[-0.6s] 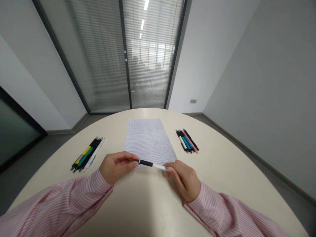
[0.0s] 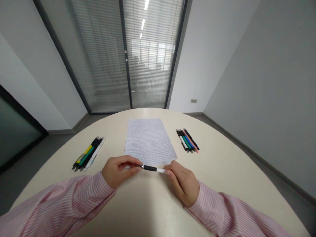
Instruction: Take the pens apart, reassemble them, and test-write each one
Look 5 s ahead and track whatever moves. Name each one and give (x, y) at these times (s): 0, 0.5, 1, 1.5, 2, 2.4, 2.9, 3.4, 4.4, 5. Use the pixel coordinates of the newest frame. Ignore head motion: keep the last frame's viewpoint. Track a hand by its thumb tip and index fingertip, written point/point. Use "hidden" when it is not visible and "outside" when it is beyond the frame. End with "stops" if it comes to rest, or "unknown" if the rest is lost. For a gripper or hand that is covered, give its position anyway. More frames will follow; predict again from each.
white pen with black grip: (159, 170) (158, 170) (159, 173) (159, 175) (160, 177) (160, 176) (160, 172) (161, 170) (194, 159) (190, 154)
small metal pen tip: (141, 167) (142, 168) (143, 173) (143, 173) (143, 174) (143, 173) (141, 170) (141, 166) hidden hidden
left hand: (140, 168)/(141, 164) (141, 170)/(141, 166) (140, 173)/(142, 170) (140, 174)/(142, 172) (141, 175)/(143, 172) (140, 174)/(143, 171) (139, 170)/(140, 168) (140, 169)/(140, 167) (146, 185)/(151, 188) (161, 182)/(168, 174)
right hand: (167, 173)/(163, 174) (166, 172)/(162, 174) (164, 171)/(162, 176) (160, 178)/(158, 178) (159, 181)/(160, 178) (158, 181)/(160, 177) (163, 175)/(165, 174) (163, 171)/(166, 166) (205, 135)/(202, 154) (195, 135)/(181, 136)

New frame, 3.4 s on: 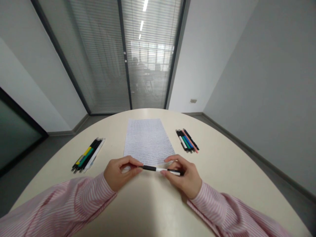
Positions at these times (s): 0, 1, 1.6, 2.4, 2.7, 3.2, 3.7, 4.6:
white pen with black grip: (161, 170) (193, 158) (190, 154) (186, 155) (186, 154) (186, 154) (186, 154) (195, 164)
left hand: (140, 169)/(140, 168) (146, 185)/(151, 188) (161, 182)/(168, 174) (163, 182)/(168, 168) (163, 181)/(168, 168) (163, 181)/(168, 167) (164, 181)/(168, 167) (163, 209)/(168, 211)
right hand: (163, 170)/(165, 166) (204, 135)/(201, 154) (194, 134)/(180, 135) (167, 155)/(175, 162) (168, 157)/(175, 163) (169, 157)/(175, 162) (171, 157)/(177, 162) (197, 144)/(187, 150)

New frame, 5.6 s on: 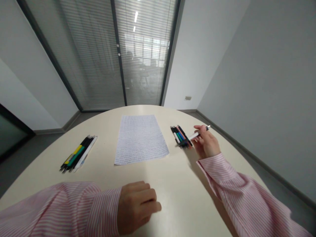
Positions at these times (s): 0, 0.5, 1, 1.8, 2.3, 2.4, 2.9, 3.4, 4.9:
white pen with black grip: (195, 136) (191, 134) (186, 136) stops
white pen barrel with clip: (82, 159) (82, 159) (82, 159) (82, 159) hidden hidden hidden (138, 149) (167, 153)
white pen front section: hidden hidden hidden hidden hidden hidden hidden (119, 133) (146, 155)
left hand: (153, 205)/(159, 212) (153, 204)/(159, 211) (153, 204)/(160, 209) (148, 181)/(153, 173) (104, 132)/(104, 133) (99, 133)/(97, 133) (104, 135)/(105, 133) (109, 122)/(109, 121) (140, 158)/(138, 155)
right hand: (202, 126)/(196, 129) (195, 134)/(197, 135) (190, 137)/(191, 139) (155, 179)/(154, 179) (154, 177)/(153, 178) (154, 177)/(153, 178) (154, 177)/(153, 179) (156, 173)/(156, 175) (163, 152)/(163, 154)

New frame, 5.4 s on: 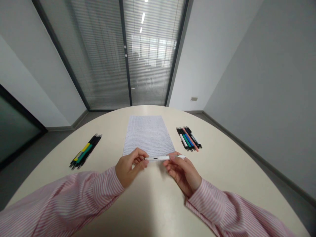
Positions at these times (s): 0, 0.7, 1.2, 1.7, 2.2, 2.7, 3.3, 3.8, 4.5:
white pen barrel with clip: (174, 157) (174, 159) (175, 159) (176, 161) (178, 164) (177, 164) (179, 164) (180, 163) (182, 161)
right hand: (169, 156)/(170, 159) (169, 157)/(169, 158) (171, 156)/(170, 157) (168, 161)/(167, 157) (169, 162)/(170, 161) (169, 163)/(170, 161) (170, 164)/(172, 162) (171, 165)/(172, 161) (176, 162)/(174, 155)

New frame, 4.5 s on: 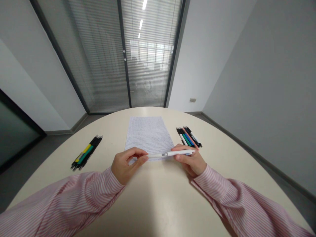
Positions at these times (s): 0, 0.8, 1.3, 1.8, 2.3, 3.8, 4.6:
white pen barrel with clip: (181, 153) (182, 157) (184, 155) (186, 154) (186, 153) (178, 161) (179, 157)
white pen front section: (155, 155) (151, 155) (146, 150) (143, 165) hidden hidden hidden
pen ink refill: hidden (164, 157) (165, 155) (166, 153) (166, 153) (158, 161) (153, 172)
left hand: (146, 157)/(146, 156) (145, 154)/(142, 156) (141, 145)/(136, 151) (146, 157)/(143, 158) (151, 173)/(155, 171) (150, 166)/(155, 159) (165, 198)/(158, 166)
right hand: (175, 156)/(174, 150) (172, 157)/(175, 157) (176, 155)/(177, 153) (178, 152)/(179, 152) (177, 152)/(178, 152) (169, 163)/(169, 161) (169, 157)/(171, 155)

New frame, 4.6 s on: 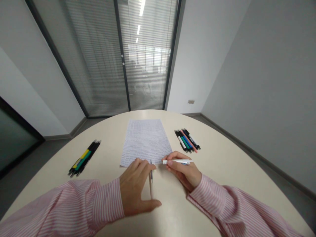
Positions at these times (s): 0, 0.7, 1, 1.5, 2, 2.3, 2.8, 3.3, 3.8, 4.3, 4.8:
white pen barrel with clip: (177, 162) (166, 175) (160, 172) (162, 169) (162, 169) (161, 167) (163, 162) (166, 157) (172, 154) (164, 173) (162, 172)
pen ink refill: (152, 178) (150, 174) (150, 174) (150, 174) (150, 174) (150, 174) (148, 173) (153, 180) (151, 179) (136, 155) (146, 158)
left hand: (164, 206)/(157, 172) (154, 201)/(151, 207) (157, 202)/(149, 209) (157, 233)/(141, 236) (153, 235)/outside (159, 220)/(146, 226) (154, 188)/(150, 193) (143, 182)/(150, 186) (142, 180)/(148, 182) (142, 156)/(141, 156) (146, 164)/(145, 154)
right hand: (168, 162)/(169, 160) (163, 181)/(157, 167) (157, 186)/(152, 166) (155, 234)/outside (156, 233)/outside (161, 173)/(159, 177) (164, 171)/(166, 170) (169, 166)/(169, 155) (173, 162)/(173, 154) (165, 180)/(162, 173) (163, 178)/(159, 173)

